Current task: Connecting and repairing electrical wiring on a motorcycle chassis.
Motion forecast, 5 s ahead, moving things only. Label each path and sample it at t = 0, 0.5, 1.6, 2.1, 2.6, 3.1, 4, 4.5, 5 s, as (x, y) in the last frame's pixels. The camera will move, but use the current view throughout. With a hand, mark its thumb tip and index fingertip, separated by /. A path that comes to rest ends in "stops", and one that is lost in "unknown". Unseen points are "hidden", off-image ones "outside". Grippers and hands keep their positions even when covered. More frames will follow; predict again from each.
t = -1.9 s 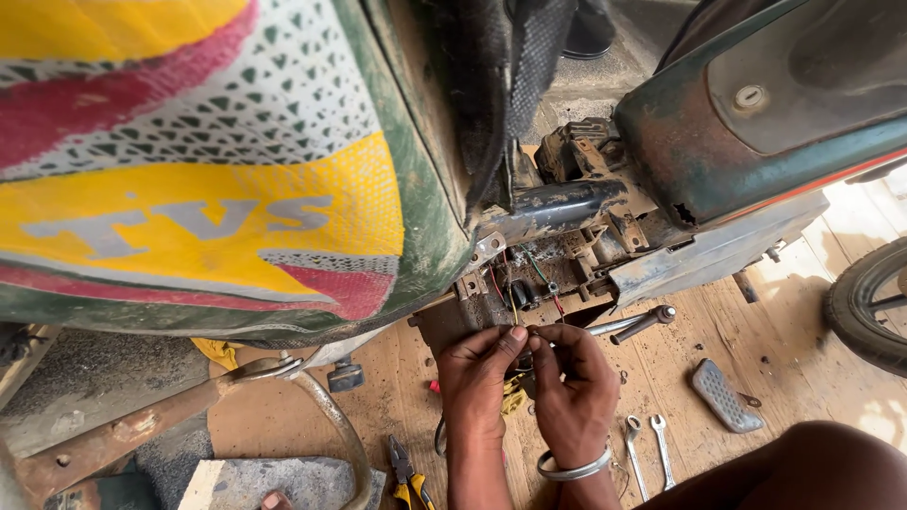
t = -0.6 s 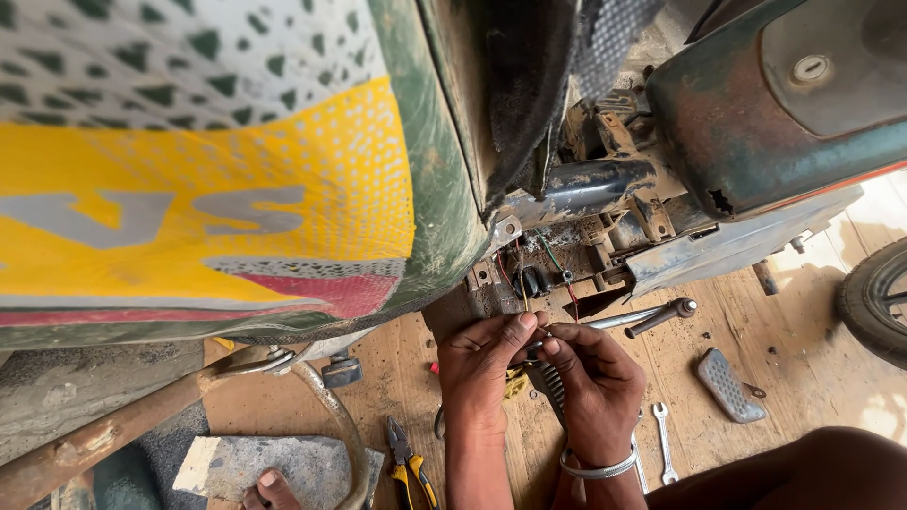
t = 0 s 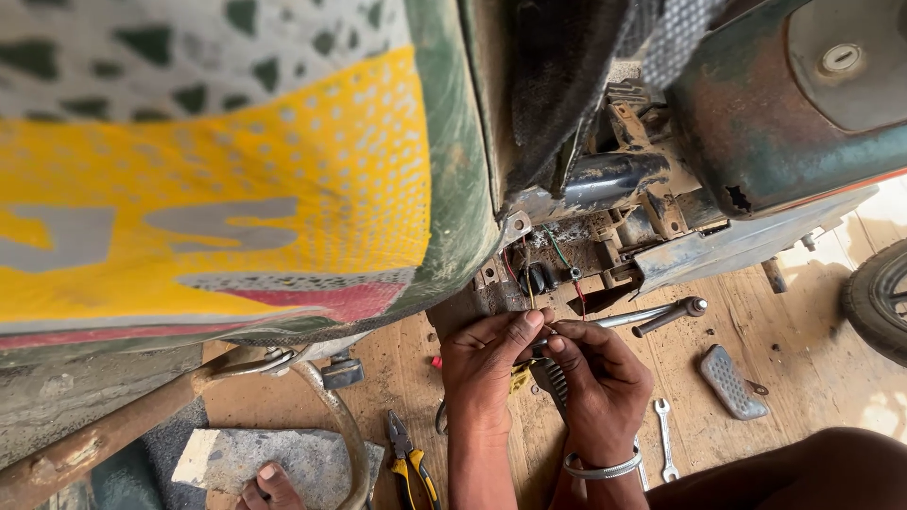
right hand: (555, 343)/(560, 329) (554, 342)/(561, 330) (551, 345)/(560, 331) (550, 341)/(559, 330) (552, 340)/(561, 330) (551, 340)/(558, 331) (550, 343)/(575, 311) (549, 351)/(583, 304) (543, 355)/(567, 306)

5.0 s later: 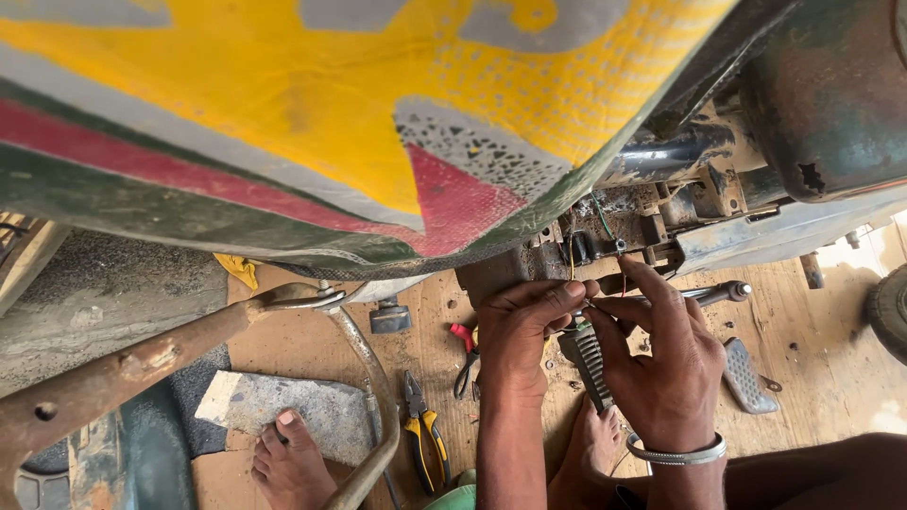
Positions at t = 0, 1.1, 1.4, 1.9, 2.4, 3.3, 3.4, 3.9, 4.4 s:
yellow wire: (572, 265) (568, 264) (565, 263) (568, 263) (568, 254) (565, 250) (566, 245) (568, 244) (571, 251)
left hand: (575, 288)/(576, 283) (568, 285)/(571, 282) (568, 286)/(570, 284) (569, 284)/(572, 284) (568, 290)/(571, 286) (545, 274)/(551, 282) (567, 270)/(569, 278) (584, 265)/(583, 274) (586, 278)/(588, 285)
right hand: (594, 313)/(630, 262) (583, 314)/(614, 268) (582, 314)/(613, 273) (586, 317)/(616, 279) (627, 311)/(662, 278) (665, 320)/(679, 301) (661, 319)/(673, 300) (627, 304)/(636, 293) (610, 309)/(619, 296)

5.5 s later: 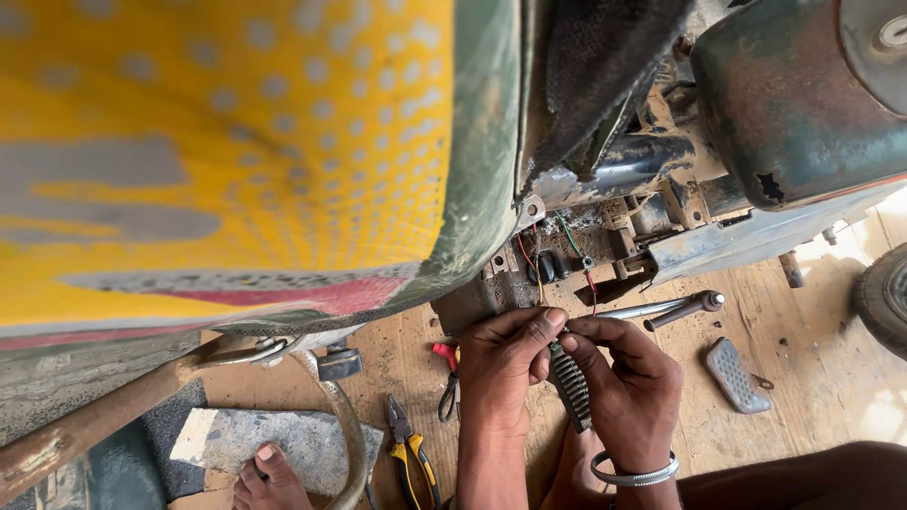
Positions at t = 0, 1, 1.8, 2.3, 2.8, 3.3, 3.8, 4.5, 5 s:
red wire: (594, 292) (594, 292) (594, 292) (594, 292) (576, 295) stops
left hand: (555, 316)/(558, 316) (545, 312)/(551, 313) (554, 315)/(574, 303) (587, 300)/(584, 283) (583, 305)/(585, 295) (584, 326)/(587, 317) (582, 335)/(586, 316) (595, 334)/(591, 318) (570, 320)/(572, 260)
right hand: (571, 341)/(575, 325) (578, 360)/(585, 349) (543, 493)/(541, 487) (648, 477)/(646, 462) (617, 367)/(626, 356) (625, 346)/(632, 331) (591, 332)/(599, 320) (606, 335)/(611, 323) (606, 336)/(612, 322)

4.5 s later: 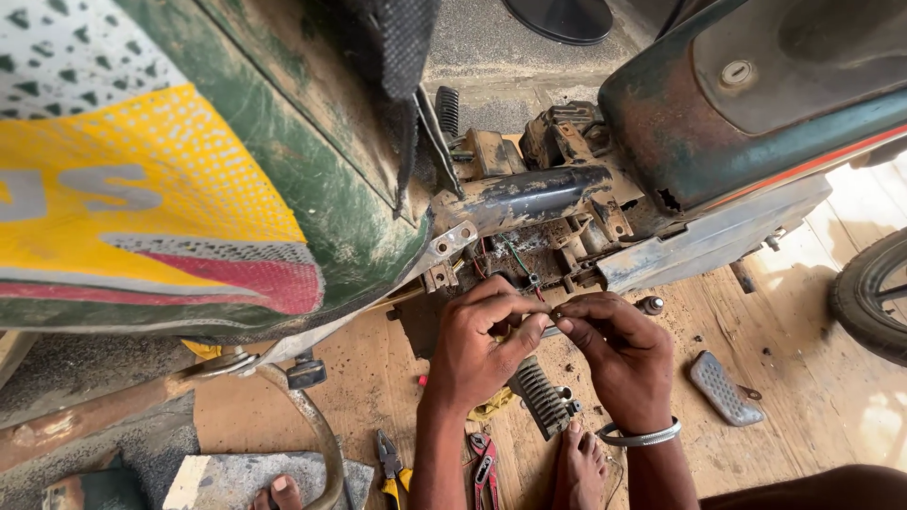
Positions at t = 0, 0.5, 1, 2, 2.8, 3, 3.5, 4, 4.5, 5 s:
left hand: (543, 321)/(541, 309) (523, 312)/(521, 262) (512, 311)/(520, 288) (514, 307)/(522, 298) (520, 317)/(520, 298) (521, 316)/(521, 297) (524, 321)/(522, 297) (521, 319)/(521, 300) stops
right hand: (563, 327)/(565, 315) (564, 328)/(567, 315) (569, 329)/(571, 317) (545, 326)/(549, 315) (538, 313)/(544, 302) (538, 311)/(543, 302) (539, 310)/(544, 301) (538, 312)/(543, 303) (540, 313)/(542, 301) (547, 313)/(541, 301)

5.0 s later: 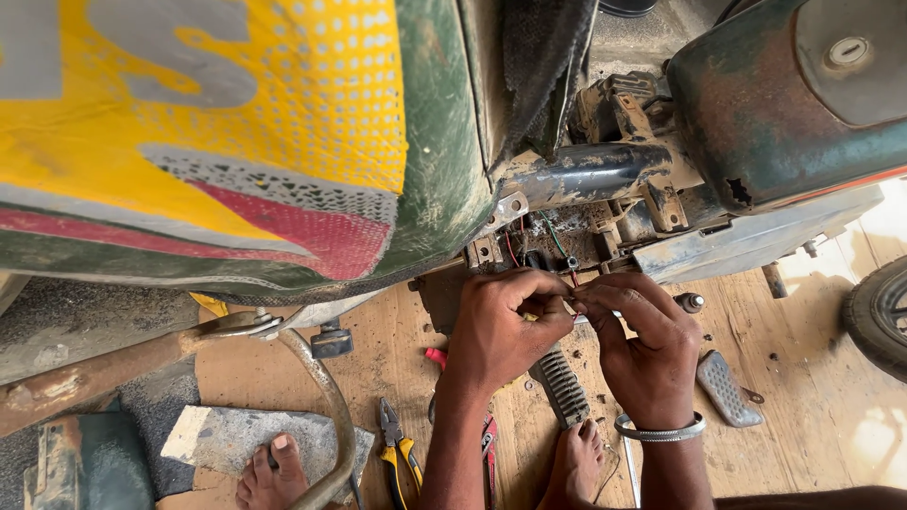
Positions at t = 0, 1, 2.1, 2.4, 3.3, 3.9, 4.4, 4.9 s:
left hand: (564, 312)/(560, 293) (564, 314)/(561, 296) (562, 306)/(562, 289) (552, 286)/(555, 281) (545, 279)/(546, 266) (565, 282)/(558, 270) (505, 285)/(500, 279) (487, 288)/(489, 287)
right hand: (590, 303)/(587, 291) (592, 302)/(585, 290) (588, 297)/(577, 284) (632, 369)/(622, 355) (477, 441)/(516, 453) (499, 488)/(516, 485) unknown

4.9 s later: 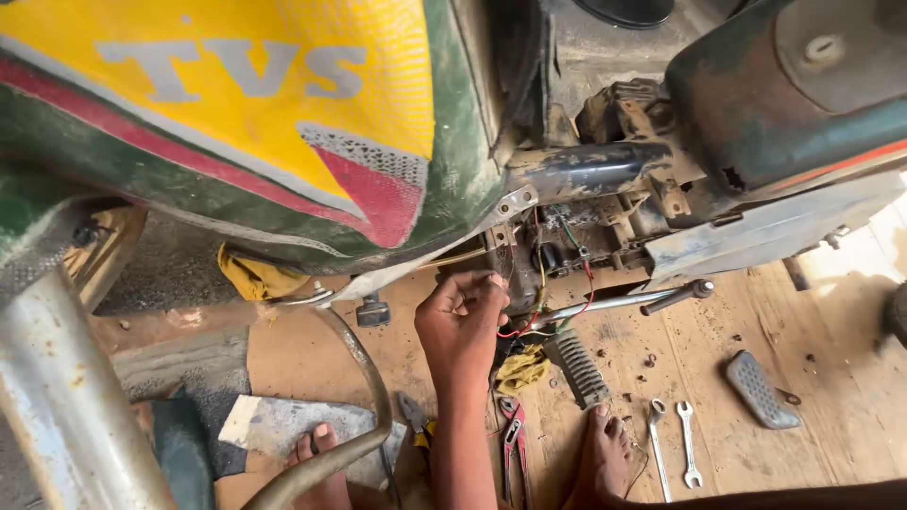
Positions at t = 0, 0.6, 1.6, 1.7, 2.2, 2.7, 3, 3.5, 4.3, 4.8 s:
yellow and black pliers: (422, 432) hidden (590, 326) (590, 324) (557, 323) (540, 308) (535, 308) (534, 301) (551, 292) (571, 301)
thin brown wire: (510, 266) (486, 283) (508, 277) (508, 274) (509, 283) (507, 281) (503, 283) (499, 287) hidden hidden
left hand: (495, 281)/(498, 281) (466, 311)/(471, 315) (503, 311)/(507, 314) (503, 311)/(506, 313) (508, 322)/(504, 325) (505, 320)/(501, 323) (497, 321)/(494, 321) (493, 309)/(491, 304) (555, 304)/(536, 291) (540, 276)/(542, 258)
right hand: (589, 496)/(603, 475) (578, 433)/(604, 415) (582, 371)/(575, 353) (579, 374)/(577, 357) (561, 365)/(566, 338) (553, 347)/(540, 296) (546, 359)/(536, 304) (549, 345)/(544, 328) (568, 352)/(559, 335) (568, 352)/(565, 338)

